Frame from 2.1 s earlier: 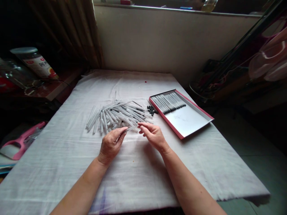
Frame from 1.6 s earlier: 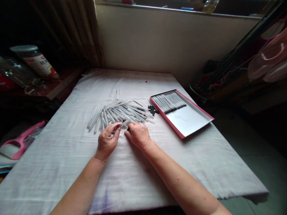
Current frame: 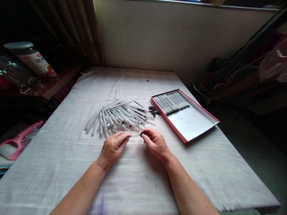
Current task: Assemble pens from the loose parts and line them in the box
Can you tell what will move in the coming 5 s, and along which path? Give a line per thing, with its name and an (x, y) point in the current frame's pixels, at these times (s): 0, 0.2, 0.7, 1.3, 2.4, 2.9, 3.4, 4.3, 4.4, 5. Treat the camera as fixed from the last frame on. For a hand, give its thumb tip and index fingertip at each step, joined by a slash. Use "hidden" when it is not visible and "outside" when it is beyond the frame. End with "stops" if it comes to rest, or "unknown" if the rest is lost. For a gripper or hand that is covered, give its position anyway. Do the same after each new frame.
clear pen tube with refill: (134, 136) (134, 136) (134, 136) (134, 128) (119, 128) (105, 129) (117, 129) (136, 137) stops
small black pen tip: (141, 135) (141, 136) (141, 135) (148, 129) (133, 137) (114, 143) hidden hidden hidden hidden
left hand: (127, 139)/(131, 136) (127, 140)/(131, 136) (128, 139)/(132, 136) (124, 136)/(124, 135) (114, 127)/(111, 125) (107, 125)/(110, 122) (120, 133)/(122, 129) (131, 145)/(135, 140) stops
right hand: (142, 135)/(140, 135) (142, 135)/(141, 137) (141, 136)/(140, 134) (148, 129)/(148, 132) (133, 133)/(133, 142) (127, 128)/(126, 133) (129, 132)/(127, 128) (141, 138)/(140, 138) (141, 141)/(140, 141) (141, 141)/(138, 142)

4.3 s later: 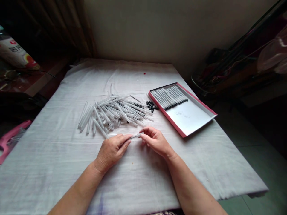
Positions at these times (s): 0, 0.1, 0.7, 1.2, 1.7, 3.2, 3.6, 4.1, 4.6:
clear pen tube with refill: (135, 136) (135, 137) (136, 136) (137, 132) (162, 103) (180, 96) (183, 93) stops
left hand: (129, 142)/(134, 137) (130, 143)/(134, 138) (131, 142)/(135, 138) (129, 138)/(132, 134) (126, 134)/(129, 133) stops
right hand: (140, 135)/(139, 134) (140, 138)/(138, 138) (140, 138)/(137, 139) (144, 132)/(142, 133) (164, 109)/(162, 109) (180, 105)/(177, 102) (179, 104)/(176, 100) (158, 106)/(155, 105) (141, 117)/(142, 116)

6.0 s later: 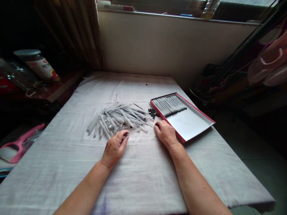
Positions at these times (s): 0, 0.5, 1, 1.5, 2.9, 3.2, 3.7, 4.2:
clear pen tube: (127, 134) (130, 133) (131, 130) (131, 130) (123, 129) (130, 132) (135, 135) (137, 134)
small black pen tip: hidden hidden hidden hidden (132, 127) (142, 130) (144, 133) (146, 133)
left hand: (127, 137)/(129, 133) (127, 137)/(130, 133) (125, 136)/(128, 132) (125, 136)/(128, 132) (121, 133)/(121, 128) (125, 137)/(128, 132) (128, 139)/(131, 135) (129, 139)/(131, 136)
right hand: (156, 126)/(155, 126) (163, 119)/(164, 119) (165, 121)/(166, 120) (166, 121)/(167, 120) (132, 128)/(132, 127) (141, 132)/(140, 131) (145, 134)/(143, 132) (146, 134)/(144, 132)

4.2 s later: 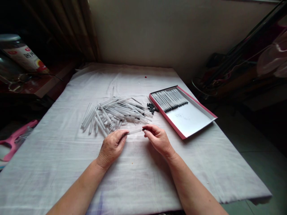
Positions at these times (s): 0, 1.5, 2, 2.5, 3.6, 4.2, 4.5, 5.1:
frosted white pen barrel: hidden hidden hidden hidden hidden hidden (109, 126) (117, 130)
left hand: (126, 137)/(129, 133) (127, 138)/(132, 134) (124, 136)/(126, 133) (124, 136)/(126, 133) (124, 135)/(125, 133) (114, 128)/(115, 127) (113, 129)/(110, 126) (120, 132)/(120, 129)
right hand: (144, 131)/(142, 129) (143, 133)/(142, 133) (149, 128)/(149, 133) (149, 129)/(148, 131) (148, 131)/(147, 131) (149, 131)/(147, 132) (148, 132)/(146, 132) (144, 134)/(140, 133)

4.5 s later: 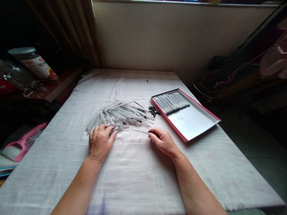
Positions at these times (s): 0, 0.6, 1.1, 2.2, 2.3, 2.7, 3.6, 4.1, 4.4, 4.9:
clear pen tube: (138, 131) (135, 134) (135, 134) (136, 134) (137, 135) (137, 140) (158, 111) (179, 98) (179, 98) hidden
frosted white pen barrel: (112, 128) (120, 132) (121, 132) (124, 133) (124, 134) (134, 140) (158, 110) (179, 96) stops
left hand: (115, 131)/(113, 128) (123, 134)/(122, 131) (123, 134)/(123, 131) (126, 136)/(126, 129) (126, 136)/(126, 133) (131, 140)/(130, 139) (127, 133)/(127, 127) (129, 134)/(129, 132) stops
right hand: (149, 134)/(148, 135) (146, 137)/(142, 135) (146, 137)/(142, 136) (147, 137)/(145, 136) (147, 136)/(146, 136) (144, 143)/(140, 143) (165, 116)/(162, 114) (176, 99)/(176, 99) (175, 100)/(174, 100) (170, 98)/(168, 97)

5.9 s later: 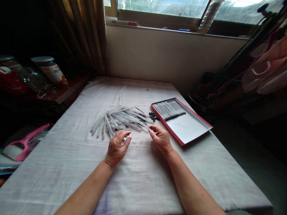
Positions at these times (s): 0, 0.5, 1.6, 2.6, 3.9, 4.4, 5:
clear pen tube: (142, 128) (136, 130) (130, 133) (134, 133) (128, 132) (129, 132) (133, 133)
thin black ink refill: hidden hidden (149, 122) (150, 128) hidden hidden hidden
small black pen tip: hidden hidden hidden hidden hidden (155, 120) (156, 126)
left hand: (130, 137)/(131, 133) (126, 135)/(127, 128) (128, 137)/(130, 132) (129, 138)/(132, 133) (127, 135)/(128, 131) (128, 137)/(130, 132) (128, 138)/(130, 134)
right hand: (149, 129)/(148, 128) (146, 134)/(144, 133) (154, 124)/(154, 125) (166, 120)/(166, 122) (153, 120)/(150, 118) (155, 122)/(153, 120) (155, 128)/(155, 125)

